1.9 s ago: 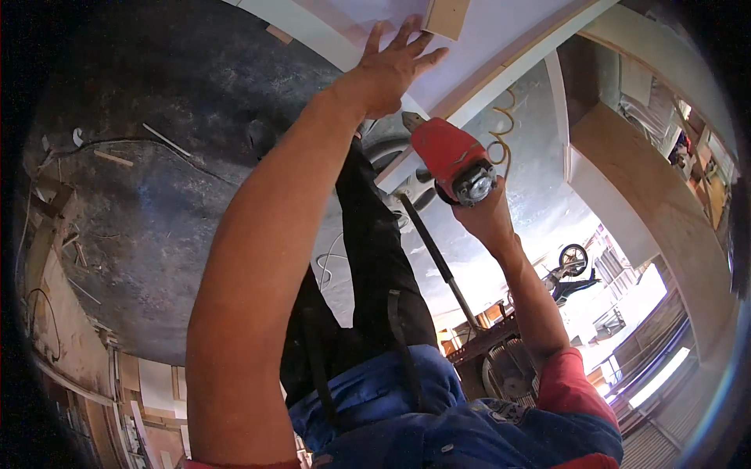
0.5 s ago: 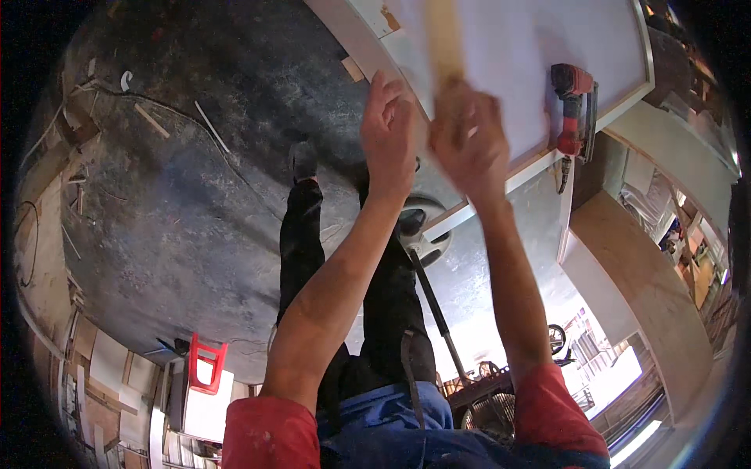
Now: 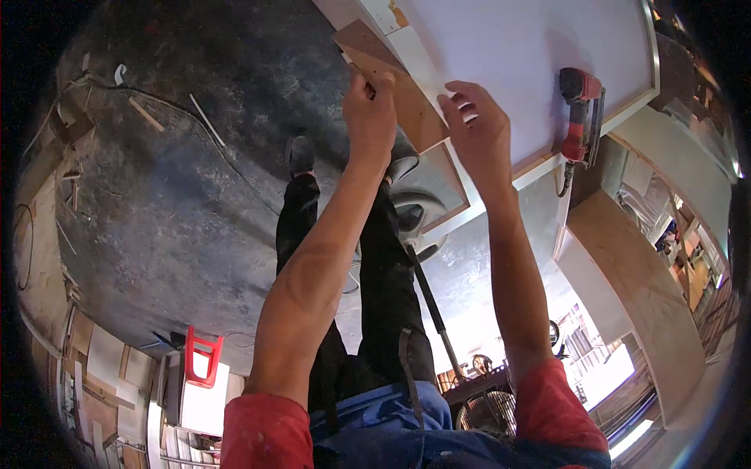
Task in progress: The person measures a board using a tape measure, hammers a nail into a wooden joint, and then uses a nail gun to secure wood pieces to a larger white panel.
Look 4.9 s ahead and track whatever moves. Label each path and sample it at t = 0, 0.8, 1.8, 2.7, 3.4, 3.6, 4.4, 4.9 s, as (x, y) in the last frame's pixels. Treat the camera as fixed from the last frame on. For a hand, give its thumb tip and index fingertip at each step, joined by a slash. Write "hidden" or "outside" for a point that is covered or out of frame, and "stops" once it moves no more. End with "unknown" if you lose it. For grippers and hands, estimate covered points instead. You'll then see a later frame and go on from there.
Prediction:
red pneumatic nail gun: (581, 111) (581, 111) (581, 111) (587, 153) (476, 103) (472, 102) (490, 114) (500, 190)
short flat wooden board: (393, 84) (386, 84) outside stops
left hand: (388, 78)/(383, 67) (385, 72)/(367, 58) (407, 43)/(386, 19) (402, 50)/(379, 25) (417, 51)/(391, 30) (419, 52)/(392, 33) (415, 50)/(392, 31) (444, 116)/(420, 91)
right hand: (444, 100)/(450, 91) (424, 80)/(443, 77) (428, 79)/(446, 79) (564, 178)/(569, 165) (477, 145)/(483, 150) (472, 142)/(476, 149) (480, 153)/(483, 148) (484, 218)/(491, 194)

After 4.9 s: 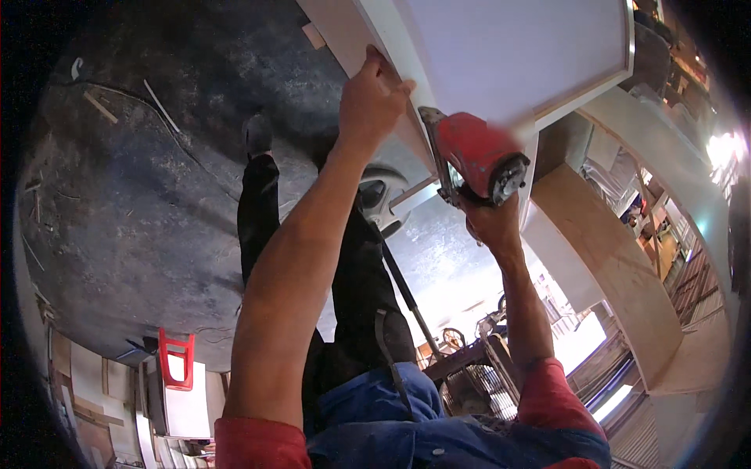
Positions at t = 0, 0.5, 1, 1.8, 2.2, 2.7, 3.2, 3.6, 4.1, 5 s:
red pneumatic nail gun: (475, 158) (468, 148) (464, 151) (528, 96) (558, 55) (543, 46) stops
large white-panelled cabinet: (516, 47) (516, 47) (516, 47) (516, 47) (516, 47) (479, 3) outside outside hidden hidden
left hand: (412, 84)/(387, 59) (409, 83)/(390, 57) (411, 82)/(391, 56) outside outside/(328, 11) outside/(317, 17) outside/(325, 8) (365, 22)/outside outside outside
right hand: (457, 188)/(464, 163) (453, 181)/(462, 156) (452, 178)/(455, 164) (530, 139)/(544, 110) (548, 54)/(561, 36) (484, 140)/(489, 152) (475, 136)/(479, 149) (472, 135)/(474, 149) (464, 136)/(472, 147) (465, 143)/(468, 160)

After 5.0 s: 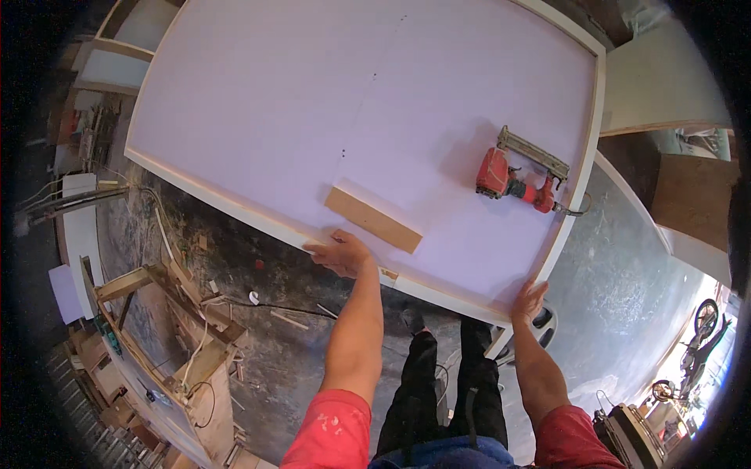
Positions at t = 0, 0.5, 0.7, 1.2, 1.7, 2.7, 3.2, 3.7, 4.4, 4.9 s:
large white-panelled cabinet: (370, 117) (375, 118) (377, 117) (383, 119) (379, 118) (366, 109) (358, 123) (359, 134) stops

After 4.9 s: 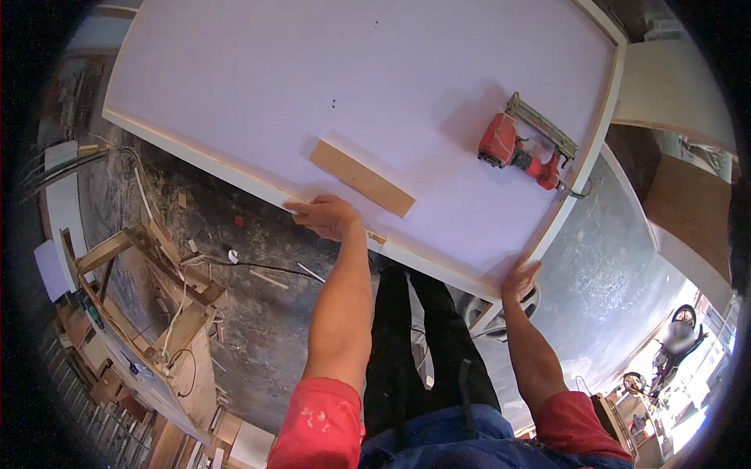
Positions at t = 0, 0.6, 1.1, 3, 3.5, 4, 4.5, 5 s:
large white-panelled cabinet: (358, 82) (355, 73) (352, 47) stops
left hand: (313, 202)/(285, 209) (313, 202)/(281, 201) (328, 356)/(327, 351) (276, 365)/(274, 350) (284, 364)/(286, 355) (278, 373)/(278, 361) (312, 394)/(314, 390) (326, 438)/(329, 436)
right hand: (523, 255)/(539, 263) (523, 245)/(541, 249) (493, 286)/(494, 283) (470, 407)/(450, 385) (416, 384)/(419, 366) (417, 323)/(421, 315) (460, 230)/(469, 224) (509, 156)/(519, 144)

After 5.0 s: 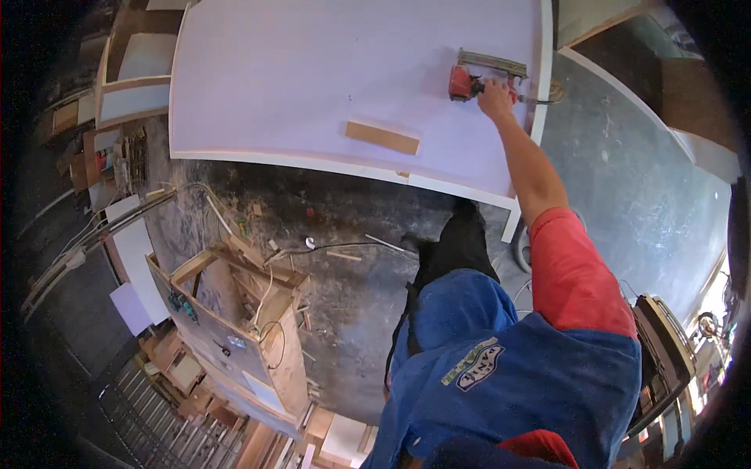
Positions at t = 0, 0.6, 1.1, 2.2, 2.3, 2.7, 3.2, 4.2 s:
red pneumatic nail gun: (482, 79) (491, 148) (550, 267) (583, 170) (573, 167) (556, 154) (573, 140) (574, 167)
left hand: (393, 364)/(397, 363) (387, 354)/(389, 351) (364, 295)/(363, 288) (487, 149)/(469, 132) (487, 126)/(463, 108) (487, 129)/(456, 110) (485, 130)/(458, 106) (352, 296)/(348, 292)
right hand: (482, 94)/(487, 82) (498, 161)/(497, 148) (535, 253)/(542, 246) (580, 174)/(576, 168) (571, 171)/(565, 167) (557, 158)/(548, 157) (581, 164)/(577, 160) (517, 222)/(517, 222)

